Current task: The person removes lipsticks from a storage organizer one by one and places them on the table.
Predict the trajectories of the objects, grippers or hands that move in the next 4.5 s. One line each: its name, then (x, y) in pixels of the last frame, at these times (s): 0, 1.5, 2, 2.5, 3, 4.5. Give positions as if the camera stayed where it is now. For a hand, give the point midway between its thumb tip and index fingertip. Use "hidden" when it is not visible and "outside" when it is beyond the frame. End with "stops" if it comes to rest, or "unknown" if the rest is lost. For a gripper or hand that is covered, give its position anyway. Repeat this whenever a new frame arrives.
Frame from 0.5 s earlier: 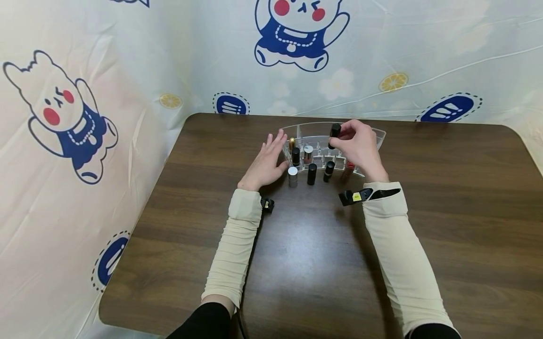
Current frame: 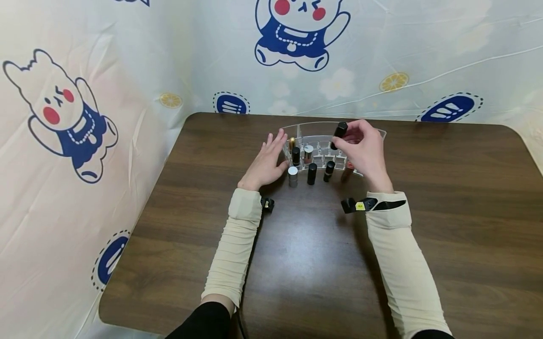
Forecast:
black lipstick: (339, 136) (323, 157) (315, 166) (309, 176) (305, 184) (298, 192)
right hand: (332, 134) (315, 156) (308, 165) (301, 174) (297, 183) (288, 192)

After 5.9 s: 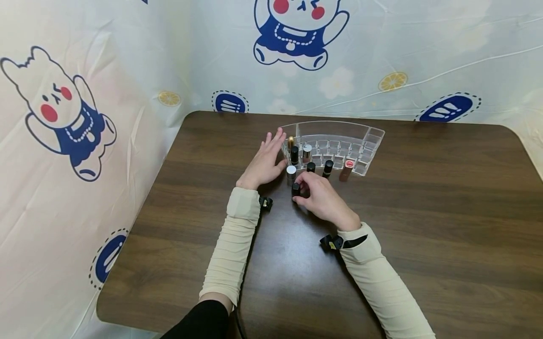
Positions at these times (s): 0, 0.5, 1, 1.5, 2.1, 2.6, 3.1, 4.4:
right hand: (287, 192) (287, 191) (293, 187) (296, 156) (290, 135) (283, 139) (283, 142) (283, 145)

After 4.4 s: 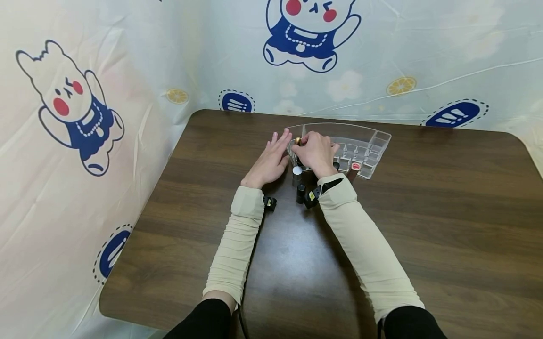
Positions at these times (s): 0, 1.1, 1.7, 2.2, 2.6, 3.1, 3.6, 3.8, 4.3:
slim gold lipstick: (298, 144) (301, 138) (306, 130) (313, 129) (319, 132) (323, 136) (328, 145) (330, 149) (332, 158)
right hand: (290, 146) (292, 139) (299, 129) (305, 129) (311, 131) (315, 135) (321, 144) (322, 149) (325, 157)

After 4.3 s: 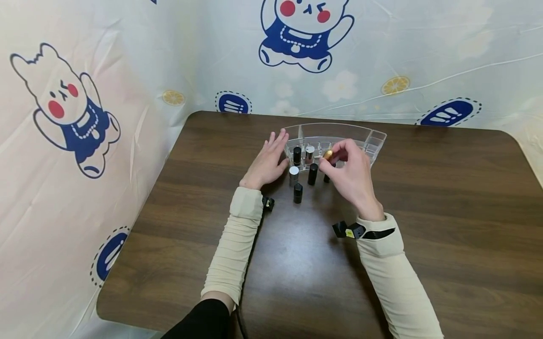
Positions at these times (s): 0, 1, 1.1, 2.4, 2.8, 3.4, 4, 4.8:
slim gold lipstick: (327, 157) (324, 176) (323, 177) (318, 189) stops
right hand: (320, 157) (316, 177) (315, 179) (310, 188) (309, 190) (309, 189) (309, 190) (321, 163)

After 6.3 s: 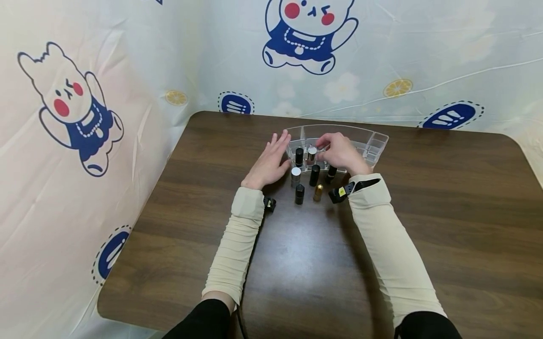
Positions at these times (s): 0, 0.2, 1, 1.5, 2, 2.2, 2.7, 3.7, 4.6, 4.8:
shiny silver-capped lipstick: (311, 155) (311, 155) (312, 155) (311, 156) (312, 155) (313, 153) (316, 150) (322, 146) (332, 144) (333, 145)
right hand: (309, 152) (308, 153) (304, 155) (304, 155) (304, 155) (305, 153) (307, 149) (314, 144) (324, 143) (326, 144)

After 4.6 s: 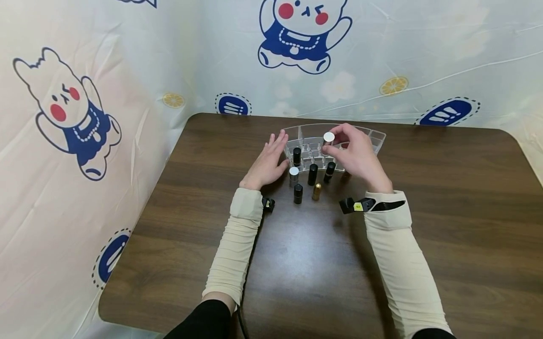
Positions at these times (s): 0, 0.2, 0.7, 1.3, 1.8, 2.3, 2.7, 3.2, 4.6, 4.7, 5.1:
shiny silver-capped lipstick: (327, 143) (329, 144) (334, 149) (336, 157) (337, 164) (337, 171) (337, 176) (335, 181) (334, 187) stops
right hand: (320, 143) (322, 144) (326, 148) (328, 156) (329, 163) (330, 171) (330, 176) (328, 180) (327, 187) stops

